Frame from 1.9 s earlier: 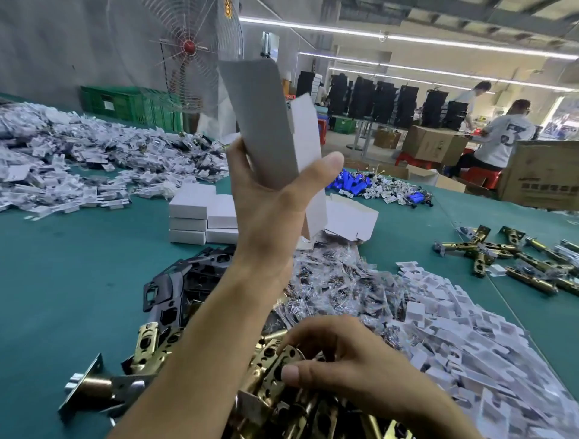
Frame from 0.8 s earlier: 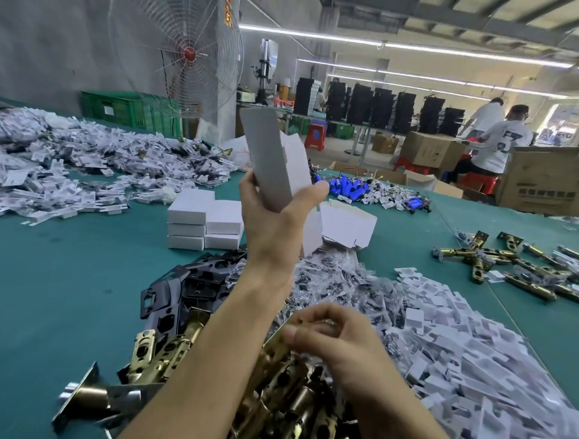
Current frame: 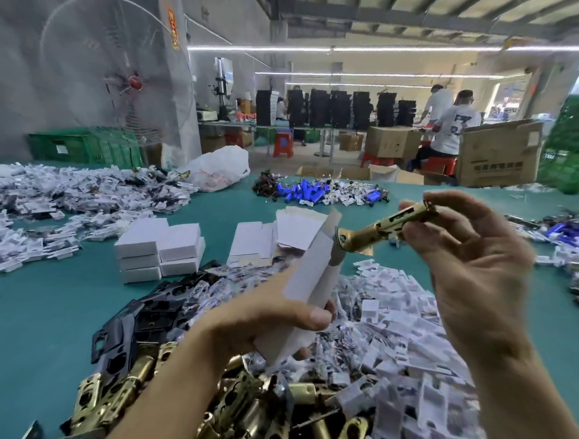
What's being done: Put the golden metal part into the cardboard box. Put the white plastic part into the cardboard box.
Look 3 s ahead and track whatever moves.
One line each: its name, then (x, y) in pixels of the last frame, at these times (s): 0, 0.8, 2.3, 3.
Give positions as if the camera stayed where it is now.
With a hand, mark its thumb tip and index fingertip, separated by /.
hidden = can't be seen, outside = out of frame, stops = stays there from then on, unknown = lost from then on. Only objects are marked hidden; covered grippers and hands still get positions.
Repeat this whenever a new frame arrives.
white cardboard box: (306, 290) (338, 286) (257, 228) (293, 234)
left hand: (326, 330)/(343, 273) (345, 319)/(344, 279) (287, 257)/(285, 225) (313, 256)/(302, 236)
right hand: (414, 227)/(429, 192) (413, 228)/(431, 187) (358, 338)/(367, 337) (373, 327)/(361, 322)

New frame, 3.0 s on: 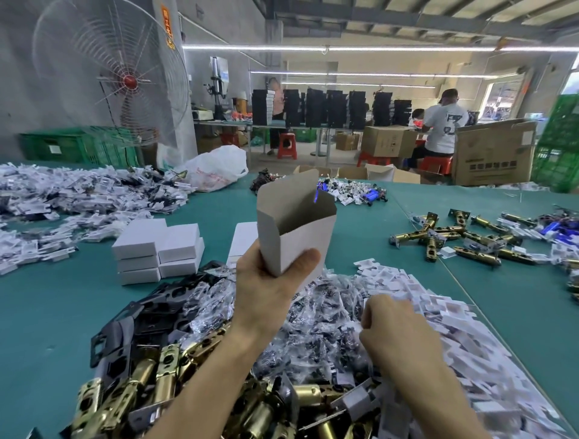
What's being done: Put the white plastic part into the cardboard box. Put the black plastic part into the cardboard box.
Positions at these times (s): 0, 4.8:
white cardboard box: (297, 234) (289, 254)
left hand: (317, 256)/(305, 236) (301, 253)/(295, 250)
right hand: (376, 326)/(364, 321) (240, 163)/(234, 167)

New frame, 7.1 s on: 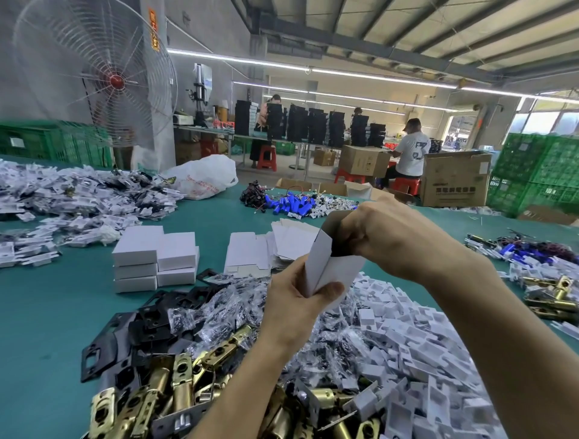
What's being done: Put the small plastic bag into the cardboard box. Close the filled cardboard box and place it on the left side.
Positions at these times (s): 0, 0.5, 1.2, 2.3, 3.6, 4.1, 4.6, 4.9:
white cardboard box: (332, 264) (291, 241) (300, 248) (317, 268) (348, 318) (356, 324) stops
left hand: (344, 284)/(336, 257) (309, 254)/(292, 242) (318, 266)/(306, 256) (335, 283)/(327, 264) (341, 291)/(323, 259) (356, 309)/(343, 270) (352, 304)/(349, 293) (349, 299)/(348, 296)
right hand: (343, 242)/(330, 243) (338, 260)/(334, 254) (337, 285)/(329, 268) (340, 250)/(324, 255) (358, 291)/(349, 281) (370, 301)/(366, 301) (377, 293)/(375, 302) (375, 294)/(377, 275)

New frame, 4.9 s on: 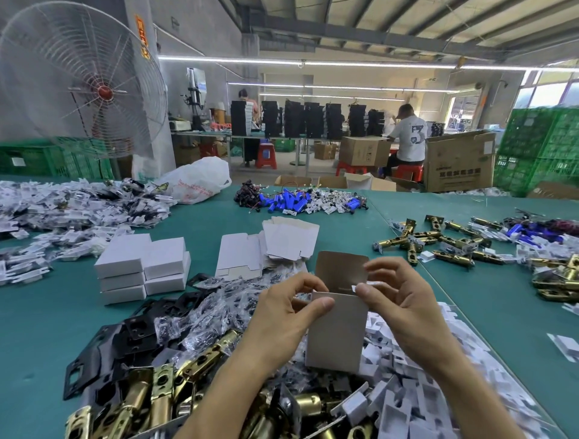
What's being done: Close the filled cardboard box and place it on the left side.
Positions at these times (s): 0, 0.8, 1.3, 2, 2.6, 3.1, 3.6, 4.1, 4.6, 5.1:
left hand: (332, 297)/(331, 294) (332, 298)/(320, 268) (331, 298)/(322, 272) (330, 301)/(321, 272) (336, 306)/(327, 275) (330, 308)/(324, 274) (330, 307)/(324, 274) (328, 306)/(324, 279) (331, 304)/(332, 275) (335, 317)/(334, 282)
right hand: (358, 290)/(360, 269) (353, 290)/(352, 286) (354, 289)/(352, 284) (355, 287)/(352, 285) (344, 298)/(344, 292) (349, 291)/(335, 290) (349, 295)/(334, 283) (347, 297)/(330, 282) (350, 302)/(341, 283) (344, 309)/(335, 284)

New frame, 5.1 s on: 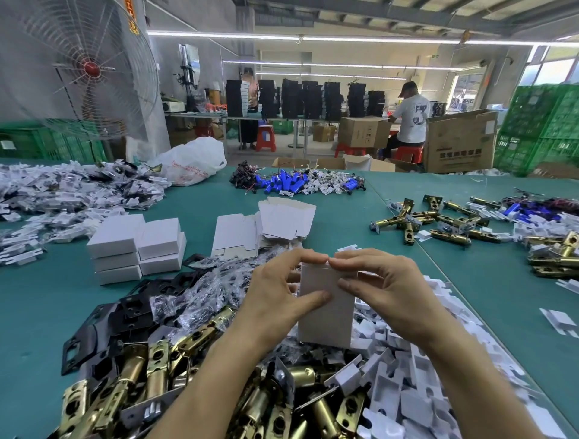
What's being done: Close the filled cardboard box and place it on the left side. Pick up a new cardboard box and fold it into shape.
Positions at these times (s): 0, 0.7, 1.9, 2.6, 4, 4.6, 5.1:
white cardboard box: (327, 306) (330, 305) (310, 262) (307, 277) (162, 228) (156, 226) (156, 226)
left hand: (329, 292)/(329, 258) (327, 292)/(318, 262) (286, 246)/(281, 248) (283, 247)/(276, 265) (149, 223)/(141, 244) (188, 220)/(184, 221) (255, 253)/(224, 242)
right hand: (339, 284)/(330, 260) (337, 278)/(327, 264) (332, 257)/(339, 257) (327, 276)/(324, 274) (317, 284)/(310, 277) (313, 294)/(309, 287) (317, 297)/(313, 292)

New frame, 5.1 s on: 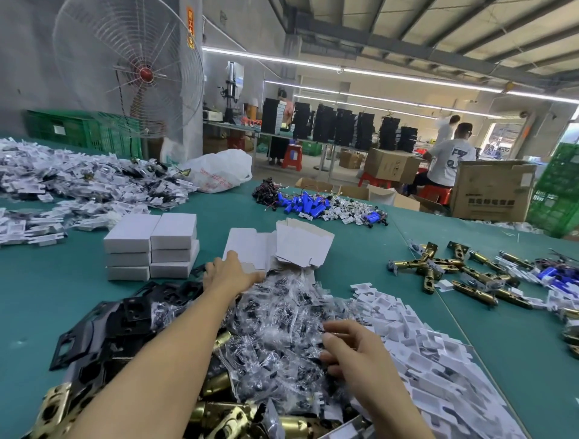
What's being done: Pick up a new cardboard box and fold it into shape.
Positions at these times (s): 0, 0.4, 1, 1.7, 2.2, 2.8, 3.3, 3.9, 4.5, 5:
flat white cardboard box blank: (247, 249) (255, 242) (245, 245) (243, 245) (245, 247) (246, 247) (277, 245) (347, 289) (293, 286) (296, 281)
left hand: (264, 274)/(236, 257) (259, 276)/(233, 250) (256, 271)/(242, 259) (257, 265)/(231, 263) (262, 273)/(238, 265) (258, 258)/(244, 260) (269, 220)/(264, 220) (375, 335)/(363, 332) (317, 258)/(251, 228) (305, 247)/(286, 251)
right hand: (322, 337)/(319, 330) (326, 333)/(323, 325) (326, 335)/(322, 327) (325, 333)/(322, 325) (326, 333)/(322, 325) (326, 332)/(321, 324) (324, 333)/(320, 330) (345, 320)/(345, 324) (298, 337)/(288, 285) (328, 326)/(316, 272)

